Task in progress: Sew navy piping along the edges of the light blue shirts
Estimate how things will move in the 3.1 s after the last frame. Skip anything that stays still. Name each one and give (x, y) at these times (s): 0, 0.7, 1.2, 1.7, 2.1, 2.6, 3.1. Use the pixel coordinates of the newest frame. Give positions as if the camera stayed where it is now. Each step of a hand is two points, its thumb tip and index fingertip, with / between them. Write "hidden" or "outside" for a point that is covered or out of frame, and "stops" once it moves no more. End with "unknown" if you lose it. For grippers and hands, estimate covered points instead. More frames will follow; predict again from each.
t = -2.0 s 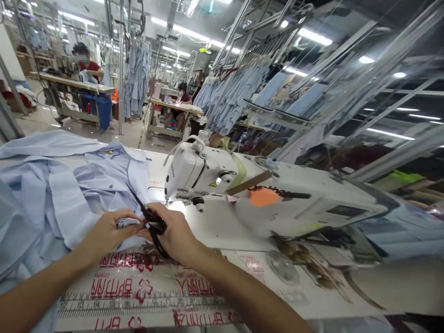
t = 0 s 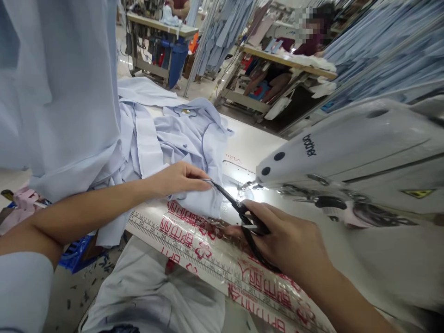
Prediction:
light blue shirt: (173, 143) (177, 149) (179, 158) (177, 144) (179, 196) (187, 209) (182, 209)
large black scissors: (246, 219) (267, 226) (208, 225) (235, 230) (264, 236) (260, 228) (256, 208)
left hand: (212, 188)/(211, 192) (210, 189)/(211, 198) (246, 107)/(244, 114) (249, 104)/(237, 104) (223, 170)/(209, 170) (237, 187)/(228, 182) (235, 199)/(232, 195)
right hand: (237, 219)/(241, 207) (243, 221)/(249, 216) (197, 231)/(192, 207) unknown

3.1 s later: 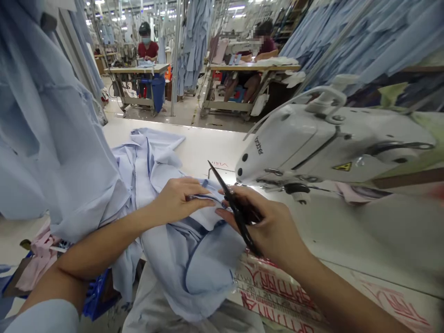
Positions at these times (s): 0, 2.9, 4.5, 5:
light blue shirt: (177, 222) (181, 213) (180, 206) (181, 171)
large black scissors: (236, 209) (353, 252) stops
left hand: (217, 205)/(216, 201) (195, 253)/(193, 264) (192, 260)/(196, 263) unknown
right hand: (220, 209)/(224, 193) (232, 233)/(222, 235) (214, 260)/(210, 263) (196, 233)/(184, 220)

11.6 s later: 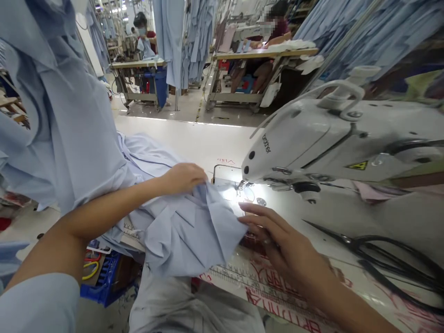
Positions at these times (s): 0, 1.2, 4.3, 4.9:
light blue shirt: (184, 217) (163, 200) (167, 204) (160, 206)
left hand: (204, 177)/(204, 180) (168, 214)/(170, 215) (185, 168)/(189, 162) (193, 155)/(186, 160)
right hand: (263, 231)/(241, 218) (201, 215)/(200, 217) unknown

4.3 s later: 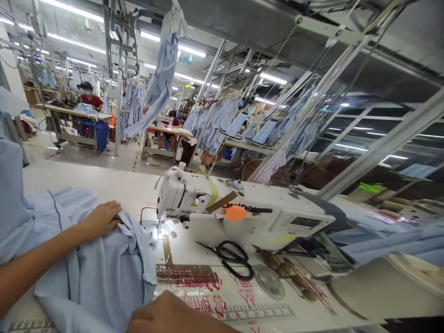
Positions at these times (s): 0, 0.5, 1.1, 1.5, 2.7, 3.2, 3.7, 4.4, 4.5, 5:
light blue shirt: (94, 264) (83, 268) (112, 289) (114, 287) (125, 274) (122, 282) (120, 275) (103, 280) (100, 287) (111, 290)
small thread snips: hidden hidden (153, 246) (165, 240) (182, 240) (185, 250) (188, 255) outside (145, 312) (164, 267)
left hand: (117, 216)/(122, 210) (123, 204)/(118, 209) (124, 234)/(128, 235) (98, 265)/(105, 278) unknown

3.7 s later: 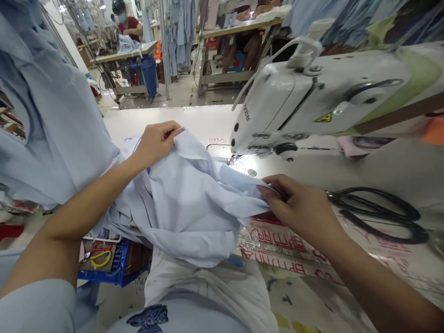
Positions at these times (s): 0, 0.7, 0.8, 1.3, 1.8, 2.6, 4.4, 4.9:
light blue shirt: (191, 199) (176, 200) (174, 203) (184, 208) (176, 195) (178, 201) (186, 187) (179, 182)
small thread snips: (277, 191) (220, 259) (221, 228) (238, 199) (209, 244) (305, 277) hidden hidden
left hand: (178, 132)/(181, 139) (180, 126)/(177, 133) (180, 128)/(181, 120) (156, 230)/(159, 216) (164, 216)/(167, 205) (183, 237)/(185, 241) (165, 133)/(163, 124) (140, 146)/(143, 149)
right hand: (260, 186)/(261, 186) (213, 219)/(198, 221) (220, 215)/(207, 213) (227, 202)/(231, 201) (206, 223)/(187, 220) (270, 249)/(249, 253) unknown

